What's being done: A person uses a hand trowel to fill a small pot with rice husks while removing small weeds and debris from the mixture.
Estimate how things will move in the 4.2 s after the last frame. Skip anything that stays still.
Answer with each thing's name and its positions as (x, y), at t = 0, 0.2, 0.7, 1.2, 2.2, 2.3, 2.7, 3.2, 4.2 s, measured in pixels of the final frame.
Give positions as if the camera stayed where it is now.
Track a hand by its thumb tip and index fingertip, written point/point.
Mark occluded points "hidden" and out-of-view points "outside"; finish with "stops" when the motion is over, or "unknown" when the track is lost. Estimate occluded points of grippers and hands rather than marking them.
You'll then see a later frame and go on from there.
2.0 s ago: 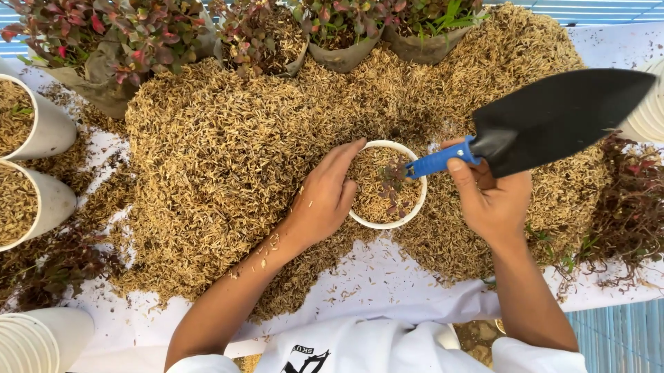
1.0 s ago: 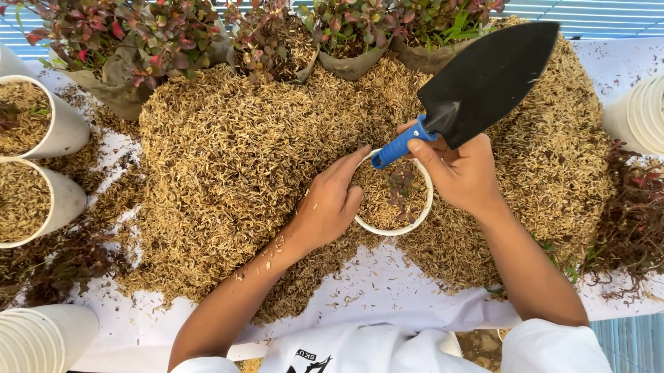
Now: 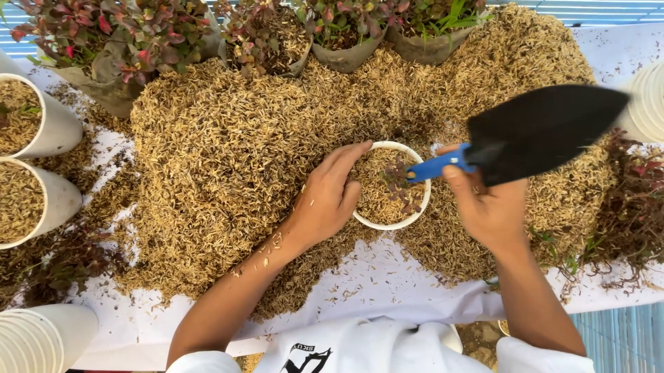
black hand trowel with blue handle: (522, 137) (550, 153) (544, 170) (508, 162) (470, 113) (482, 113) (541, 139) (518, 160) (502, 118)
left hand: (350, 179)/(368, 141) (348, 190)/(364, 143) (379, 235)/(378, 150) (390, 187)/(398, 177) (365, 190)/(375, 178) (364, 191)/(374, 177) (372, 233)/(392, 171) (395, 238)/(379, 155) (392, 237)/(377, 138)
right hand: (450, 168)/(450, 158) (465, 175)/(465, 163) (462, 188)/(467, 176) (446, 197)/(447, 185) (417, 154)/(412, 148) (427, 155)/(419, 146) (464, 174)/(456, 164) (442, 186)/(439, 177) (444, 159)/(438, 154)

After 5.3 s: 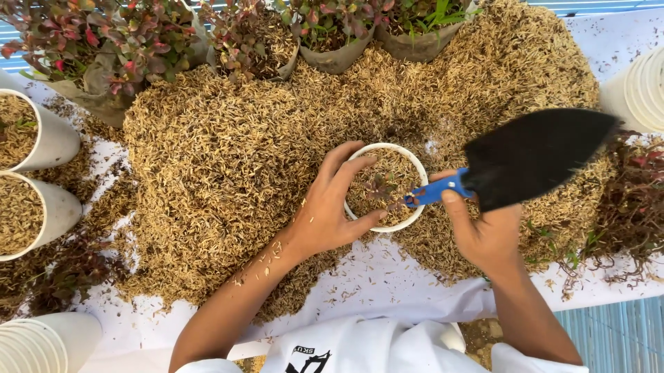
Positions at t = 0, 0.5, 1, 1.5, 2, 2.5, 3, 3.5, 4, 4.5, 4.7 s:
black hand trowel with blue handle: (516, 163) (476, 172) (434, 164) (451, 171) (457, 200) (467, 176) (431, 158) (460, 172) (450, 189) stops
small white pot with rice husks and seedling: (385, 188) (384, 187) (385, 186) (382, 183) (378, 184) (380, 182) (380, 183) (379, 179) (376, 179) stops
left hand: (385, 211)/(376, 158) (381, 236)/(370, 149) (376, 237)/(368, 148) (369, 231)/(365, 142) (391, 234)/(351, 143) (379, 229)/(356, 146) (371, 229)/(359, 146) (365, 225)/(356, 145) (382, 228)/(349, 145) (389, 228)/(348, 142) (379, 224)/(348, 144)
right hand: (453, 193)/(448, 182) (476, 207)/(476, 172) (447, 181)/(434, 166) (463, 190)/(447, 168) (480, 224)/(455, 212) (487, 204)/(463, 174) (440, 172)/(436, 154) (474, 192)/(460, 165) (471, 208)/(445, 187) (464, 203)/(439, 189) (469, 207)/(447, 198)

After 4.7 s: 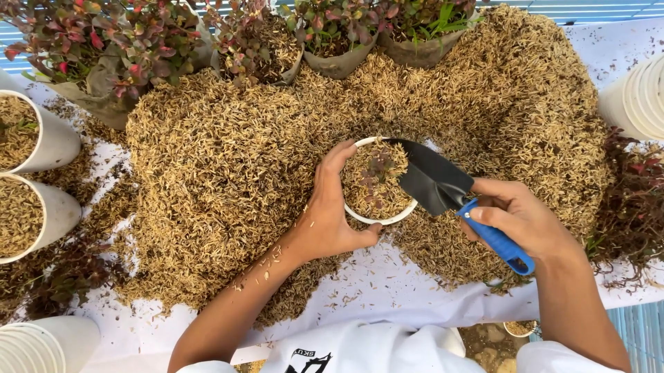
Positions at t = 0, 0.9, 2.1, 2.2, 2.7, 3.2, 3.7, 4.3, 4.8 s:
black hand trowel with blue handle: (448, 191) (443, 181) (435, 196) (443, 189) (435, 186) (446, 183) (433, 186) (442, 176) (447, 177)
small white pot with rice husks and seedling: (378, 180) (384, 185) (389, 189) (386, 188) (387, 188) (390, 184) stops
left hand: (381, 227)/(351, 148) (395, 238)/(359, 147) (391, 235)/(370, 154) (390, 234)/(369, 154) (389, 235)/(369, 151) (402, 230)/(363, 153) (401, 229)/(371, 143) (391, 233)/(370, 147) (396, 234)/(370, 147)
right hand: (472, 212)/(449, 202) (469, 203)/(446, 169) (456, 227)/(443, 184) (462, 224)/(451, 182) (453, 220)/(442, 179) (465, 218)/(455, 178) (454, 218)/(442, 182) (459, 211)/(451, 171) (462, 215)/(456, 174)

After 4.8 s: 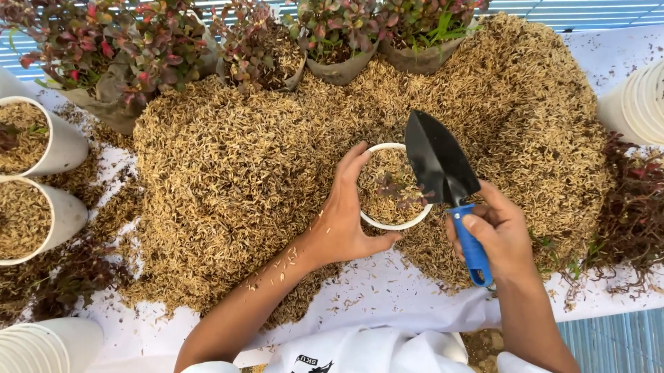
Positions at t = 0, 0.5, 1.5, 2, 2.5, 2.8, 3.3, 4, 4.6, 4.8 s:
black hand trowel with blue handle: (447, 181) (441, 179) (440, 181) (450, 175) (436, 183) (429, 185) (441, 162) (429, 89) (482, 96) (504, 102)
left hand: (397, 237)/(371, 151) (395, 234)/(365, 152) (396, 234)/(365, 151) (391, 234)/(360, 152) (393, 227)/(368, 148) (389, 230)/(365, 149) (382, 230)/(345, 153) (345, 203)/(335, 166) stops
right hand: (462, 218)/(457, 178) (456, 213)/(447, 177) (455, 216)/(449, 176) (466, 213)/(464, 172) (451, 218)/(444, 182) (444, 220)/(439, 184) (461, 202)/(452, 163) (386, 145)/(375, 128) (416, 140)/(405, 130) (435, 145)/(427, 125)

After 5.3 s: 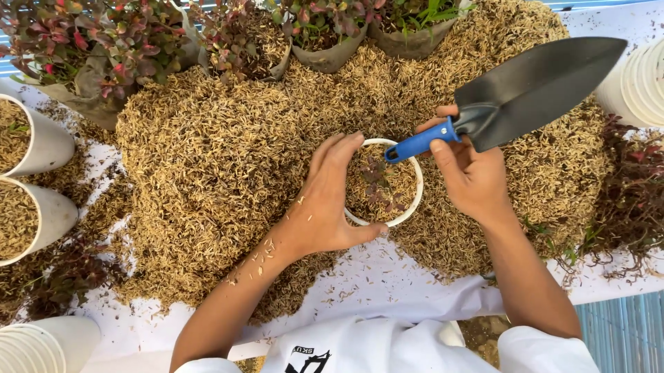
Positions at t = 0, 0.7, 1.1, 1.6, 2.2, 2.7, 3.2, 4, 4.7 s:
black hand trowel with blue handle: (514, 100) (545, 128) (542, 135) (506, 152) (489, 168) (462, 182) (517, 192) (476, 187) (527, 180)
small white pot with rice husks and seedling: (380, 183) (379, 171) stops
left hand: (380, 228)/(361, 138) (390, 219)/(359, 133) (395, 222)/(357, 130) (381, 223)/(346, 133) (378, 225)/(341, 136) (379, 225)/(342, 137) (382, 220)/(346, 137) stops
right hand: (438, 139)/(434, 118) (457, 159)/(462, 130) (456, 169)/(460, 141) (429, 186)/(433, 158) (411, 192)/(416, 164) (390, 193)/(397, 162) (435, 205)/(443, 175) (399, 200)/(407, 171) (445, 190)/(454, 161)

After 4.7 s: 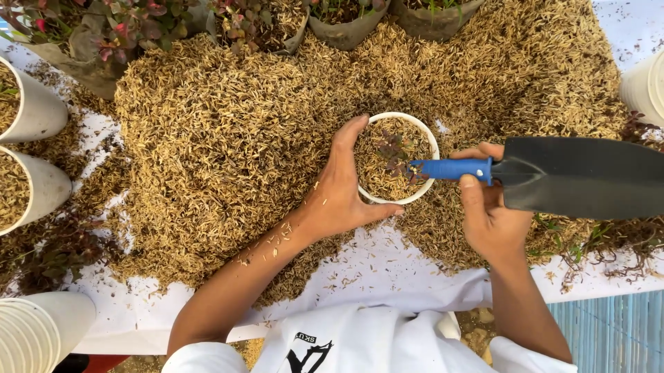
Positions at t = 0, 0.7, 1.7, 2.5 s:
black hand trowel with blue handle: (555, 175) (531, 81) (572, 116) (447, 138)
left hand: (397, 208)/(365, 119) (406, 185)/(362, 113) (386, 164)/(391, 150) (397, 214)/(383, 116)
right hand: (466, 181)/(477, 151) (438, 114)/(444, 85) (483, 130)/(490, 99) (451, 172)/(443, 142)

